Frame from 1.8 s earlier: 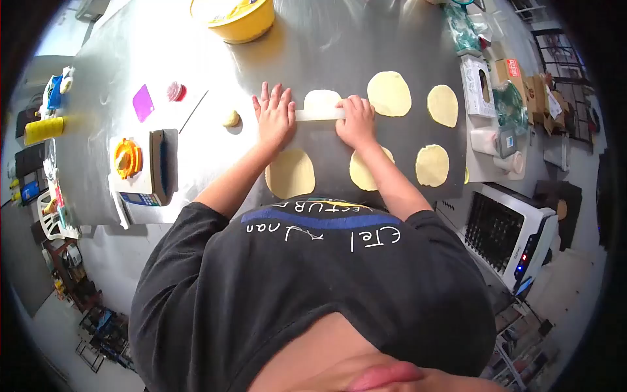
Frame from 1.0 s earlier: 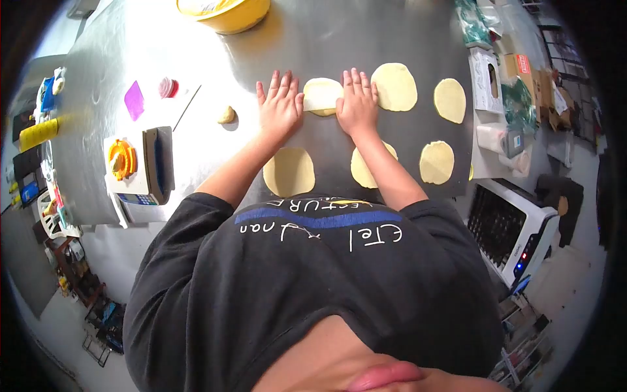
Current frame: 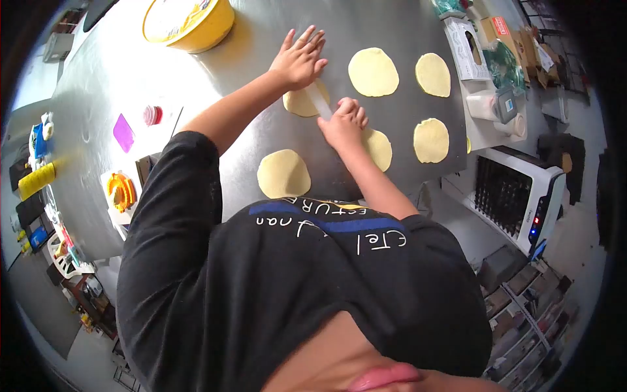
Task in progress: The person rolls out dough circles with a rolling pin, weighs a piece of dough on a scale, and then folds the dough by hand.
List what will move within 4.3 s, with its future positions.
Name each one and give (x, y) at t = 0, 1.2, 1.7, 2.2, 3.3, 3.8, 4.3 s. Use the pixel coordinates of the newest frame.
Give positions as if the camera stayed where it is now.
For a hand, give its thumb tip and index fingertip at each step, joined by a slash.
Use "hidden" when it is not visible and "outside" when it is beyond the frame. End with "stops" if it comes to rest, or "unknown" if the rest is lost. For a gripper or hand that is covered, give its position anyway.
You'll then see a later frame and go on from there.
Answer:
white rolling pin: (316, 97) (290, 91) (302, 111) (285, 85) (304, 81) (303, 100) (328, 83)
left hand: (323, 61)/(320, 41) (268, 80)/(253, 63) (276, 132)/(276, 112) (258, 67)/(236, 54) (266, 72)/(260, 51) (310, 66)/(311, 48) (368, 52)/(371, 29)
right hand: (321, 120)/(342, 103) (314, 69)/(315, 42) (335, 110)/(326, 96) (302, 49)/(303, 33) (320, 121)/(325, 109) (305, 129)/(322, 111) (331, 113)/(344, 99)

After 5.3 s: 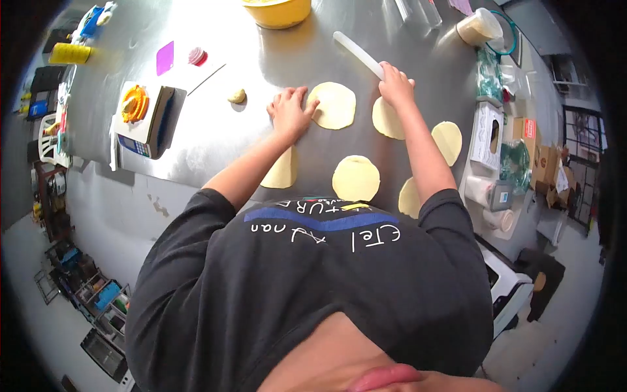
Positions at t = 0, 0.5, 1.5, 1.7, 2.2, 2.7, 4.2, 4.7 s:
white rolling pin: (364, 57) (358, 59) (358, 59) (358, 59) (358, 59) (358, 59) (365, 56) (323, 97)
left hand: (317, 105)/(304, 91) (312, 103)/(305, 95) (312, 101)/(308, 101) (311, 103)/(306, 102) (318, 100)/(312, 99) (310, 106)/(308, 103) (346, 89)/(335, 60) (299, 104)/(289, 90)
right hand: (387, 82)/(383, 67) (328, 94)/(315, 85) (316, 94)/(317, 93) (316, 94)/(317, 94) (320, 91)/(320, 91) (315, 96)/(313, 92) (387, 75)/(382, 64) (351, 89)/(341, 84)

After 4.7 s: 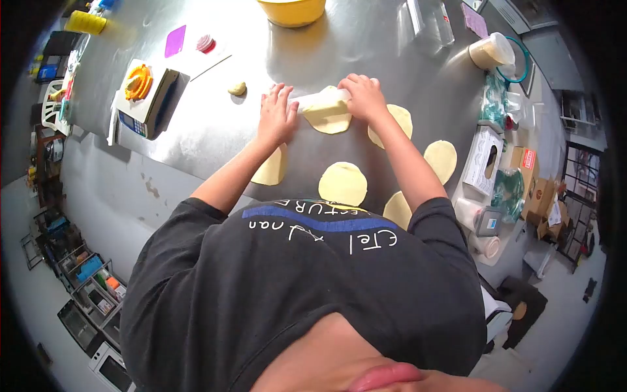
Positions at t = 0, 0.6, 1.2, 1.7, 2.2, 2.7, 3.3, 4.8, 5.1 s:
white rolling pin: (321, 100) (323, 104) (325, 110) (319, 101) (330, 109) (333, 104) (317, 102) (314, 90) (322, 90)
left hand: (296, 105)/(288, 89) (314, 110)/(302, 88) (311, 117)/(297, 98) (303, 99)/(285, 80) (301, 124)/(309, 103) (329, 85)/(335, 65) (309, 88)/(321, 73) (298, 53)/(289, 30) (297, 80)/(295, 59)
right hand: (350, 96)/(342, 90) (340, 90)/(338, 68) (342, 94)/(345, 72) (331, 74)/(333, 51) (358, 106)/(354, 95) (358, 107)/(372, 103) (335, 111)/(356, 94) (348, 46)/(356, 34) (351, 88)/(344, 77)

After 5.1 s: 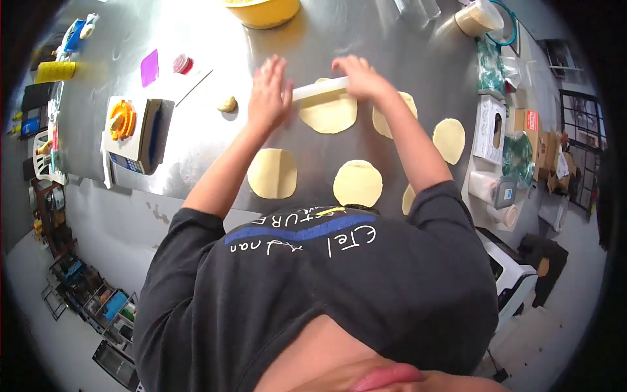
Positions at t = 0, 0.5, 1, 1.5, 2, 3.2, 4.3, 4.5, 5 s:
white rolling pin: (317, 89) (336, 56) (356, 53) (352, 52) (352, 52) (367, 56) (222, 119) (224, 107) (224, 118)
small piece of dough: (227, 104) (227, 104) (227, 104) (230, 100) (220, 117) stops
left hand: (290, 84)/(282, 62) (320, 91)/(314, 66) (358, 111)/(354, 86) (235, 112)/(214, 80) (237, 96)/(237, 72) (206, 93)/(208, 73) (202, 107)/(201, 90) (207, 85)/(200, 67) (206, 111)/(204, 93)
right hand: (347, 81)/(338, 70) (371, 67)/(360, 56) (385, 73)/(381, 52) (356, 112)/(366, 85) (222, 98)/(224, 78) (398, 77)/(393, 62) (246, 120)/(253, 114) (253, 99)/(261, 94) (246, 115)/(250, 95)

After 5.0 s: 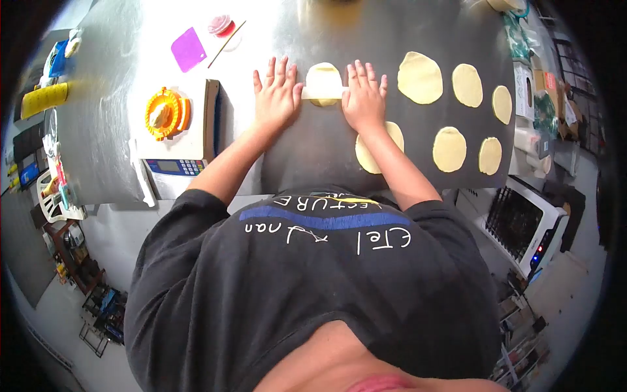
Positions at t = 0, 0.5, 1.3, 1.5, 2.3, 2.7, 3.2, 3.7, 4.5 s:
white rolling pin: (322, 92) (332, 65) (351, 28) (352, 29) (354, 33) (369, 49) (343, 83) (314, 86) (320, 106)
small piece of dough: (323, 84) (323, 84) (328, 98) (328, 95) (324, 87) stops
left hand: (299, 85)/(289, 65) (287, 76)/(262, 58) (323, 96)/(330, 89) (316, 89)/(320, 82) (351, 94)/(346, 59) unknown
right hand: (348, 88)/(350, 66) (366, 83)/(361, 69) (370, 57)/(373, 35) (369, 58)/(378, 36) (381, 58)/(377, 46) (395, 82)/(390, 63) (377, 100)/(365, 84) (341, 68)/(350, 57) (350, 110)/(349, 90)

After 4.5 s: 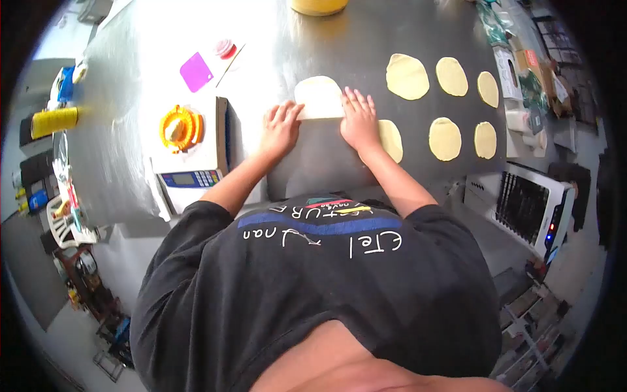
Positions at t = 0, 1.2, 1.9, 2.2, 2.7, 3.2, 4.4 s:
white rolling pin: (319, 112) (316, 103) (323, 75) (322, 62) (315, 103) (349, 97) (314, 91)
left hand: (298, 124)/(301, 106) (298, 100)/(296, 78) (305, 65)/(308, 55) (297, 57)/(301, 46) (325, 77)/(331, 60) (387, 71)/(396, 53) (290, 82)/(274, 64)
right hand: (347, 113)/(343, 95) (337, 103)/(350, 80) (353, 67)/(350, 65) (353, 79)/(349, 70) (311, 132)/(329, 121) (344, 129)/(358, 117) (336, 68)/(337, 47)

